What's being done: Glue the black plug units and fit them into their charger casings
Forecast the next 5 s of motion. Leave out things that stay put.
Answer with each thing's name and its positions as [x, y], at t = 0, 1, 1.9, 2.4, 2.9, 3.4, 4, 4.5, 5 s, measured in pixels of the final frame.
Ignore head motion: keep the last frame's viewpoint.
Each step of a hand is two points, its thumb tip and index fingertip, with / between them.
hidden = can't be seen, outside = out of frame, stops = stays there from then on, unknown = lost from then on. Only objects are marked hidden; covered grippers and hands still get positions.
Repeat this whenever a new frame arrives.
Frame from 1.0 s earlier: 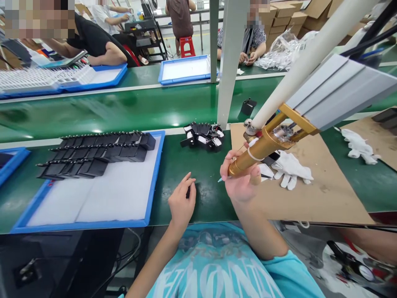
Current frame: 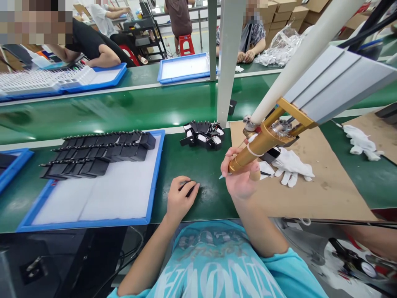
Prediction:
gold glue dispenser: [263, 141] [262, 145] [260, 143] [257, 145] [259, 148] [246, 147] [231, 149] [231, 151] [223, 155]
black plug charger: [188, 188] [169, 196] [90, 165] [102, 169] stops
black plug charger: [232, 107] [232, 107] [232, 107] [181, 103] [176, 182] [178, 195] [182, 196] [183, 197] [189, 194]
left hand: [196, 185]/[196, 184] [159, 180]/[171, 179] [113, 152]/[97, 140] [190, 112]/[182, 103] [179, 189]/[185, 169] [179, 188]/[176, 173] [193, 194]/[186, 182] [193, 196]/[187, 186] [199, 196]/[193, 186]
right hand: [256, 161]/[243, 152] [255, 161]/[242, 149] [252, 161]/[241, 146] [253, 160]/[242, 147] [247, 165]/[239, 159] [233, 168]/[220, 152] [220, 170]/[209, 152] [220, 172]/[210, 149] [209, 181]/[196, 166]

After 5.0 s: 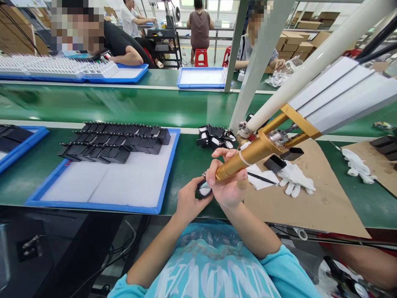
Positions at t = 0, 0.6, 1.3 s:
gold glue dispenser: [256, 150] [267, 145] [270, 146]
black plug charger: [204, 189] [198, 179] [207, 179]
left hand: [211, 192]/[207, 182] [194, 170]/[200, 167] [209, 181]/[208, 175]
right hand: [243, 169]/[227, 158] [257, 160]/[246, 145] [261, 160]/[250, 151]

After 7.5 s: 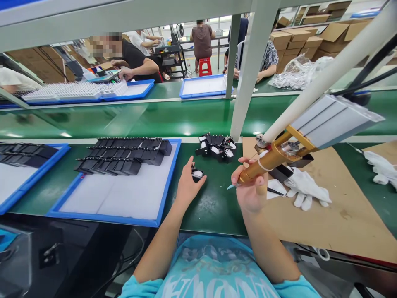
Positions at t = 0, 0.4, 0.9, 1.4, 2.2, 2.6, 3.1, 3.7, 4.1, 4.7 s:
gold glue dispenser: [270, 160] [269, 159] [270, 158] [270, 158] [267, 159] [248, 163] [249, 166] [243, 165] [246, 165] [262, 158]
black plug charger: [197, 175] [192, 180] [189, 191] [191, 189] [189, 197] [196, 201] [196, 204] [201, 202] [202, 200] [199, 188]
left hand: [204, 176]/[192, 157] [199, 183]/[188, 161] [195, 194]/[189, 175] [193, 192]/[195, 181] [194, 199]/[188, 185] [203, 202]/[197, 192] [204, 206]/[197, 198] [210, 203]/[205, 193] [210, 201]/[204, 192] [203, 184]/[206, 176]
right hand: [258, 176]/[251, 163] [256, 175]/[249, 164] [256, 175]/[249, 164] [256, 175]/[248, 164] [253, 176]/[251, 164] [239, 182]/[225, 160] [240, 183]/[225, 168] [232, 183]/[219, 164] [238, 186]/[222, 165] [259, 173]/[243, 158]

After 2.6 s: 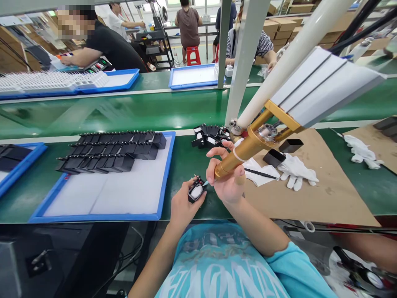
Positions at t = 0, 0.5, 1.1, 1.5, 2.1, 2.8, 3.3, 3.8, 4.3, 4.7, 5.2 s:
gold glue dispenser: [249, 147] [250, 149] [246, 148] [248, 148] [262, 141] [263, 143] [262, 144] [264, 143] [265, 143] [263, 145] [258, 147]
black plug charger: [197, 190] [197, 193] [202, 190] [203, 189] [198, 178] [199, 180] [195, 177] [193, 185] [153, 169] [129, 157] [130, 159]
left hand: [203, 192]/[196, 182] [204, 195]/[197, 188] [210, 192]/[205, 183] [209, 190]/[204, 182] [201, 175]/[203, 167] [202, 177]/[204, 174] [203, 181]/[203, 174] [188, 174]/[192, 172] [159, 167]/[151, 161] [141, 156]/[127, 143] [185, 119]/[182, 105]
right hand: [243, 165]/[226, 146] [243, 165]/[226, 153] [236, 166]/[221, 150] [241, 168]/[223, 151] [259, 156]/[243, 144] [261, 157]/[245, 148] [261, 157]/[247, 149] [260, 157]/[249, 147] [259, 158]/[247, 145] [258, 158]/[246, 149] [258, 157]/[242, 151]

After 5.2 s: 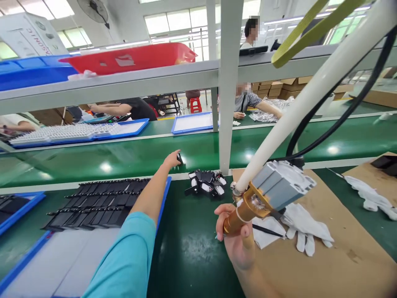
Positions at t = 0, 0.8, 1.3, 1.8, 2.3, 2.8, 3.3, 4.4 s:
gold glue dispenser: [246, 210] [251, 205] [252, 204] [252, 203] [252, 203] [252, 203] [252, 201] [238, 210]
black plug charger: [179, 158] [176, 255] [172, 256] [182, 242] [182, 245] [185, 242] [175, 243] [180, 267]
left hand: [183, 163]/[181, 150] [187, 256]/[190, 225] [172, 244]/[176, 216] [197, 231]/[178, 208] [181, 236]/[193, 219] [195, 236]/[198, 226] [189, 233]/[182, 210] [195, 260]/[190, 243]
right hand: [246, 224]/[230, 213] [242, 226]/[234, 210] [242, 224]/[235, 203] [243, 224]/[235, 202] [243, 223]/[235, 202] [243, 223]/[236, 201] [242, 221]/[236, 202] [228, 236]/[215, 209]

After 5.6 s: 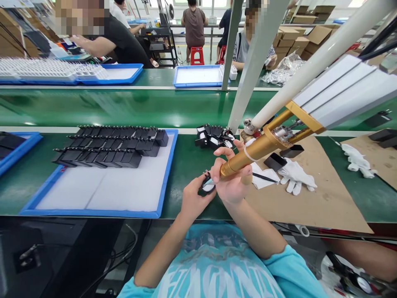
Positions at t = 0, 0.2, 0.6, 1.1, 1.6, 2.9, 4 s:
gold glue dispenser: [259, 147] [261, 146] [288, 139] [285, 100] stops
black plug charger: [207, 185] [207, 182] [207, 171] [223, 165] [222, 166] [231, 177] [230, 177]
black tweezers: [264, 178] [264, 178] [264, 178] [264, 178] [257, 171] stops
left hand: [214, 188]/[211, 176] [212, 185]/[208, 173] [213, 175]/[208, 164] [228, 170]/[227, 157] [229, 171]/[226, 160] [237, 183]/[236, 168] [237, 185]/[237, 171]
right hand: [250, 164]/[235, 146] [254, 164]/[239, 151] [258, 153]/[260, 147] [262, 156]/[267, 145] [261, 172]/[259, 173] [252, 175]/[249, 172] [259, 176]/[255, 174]

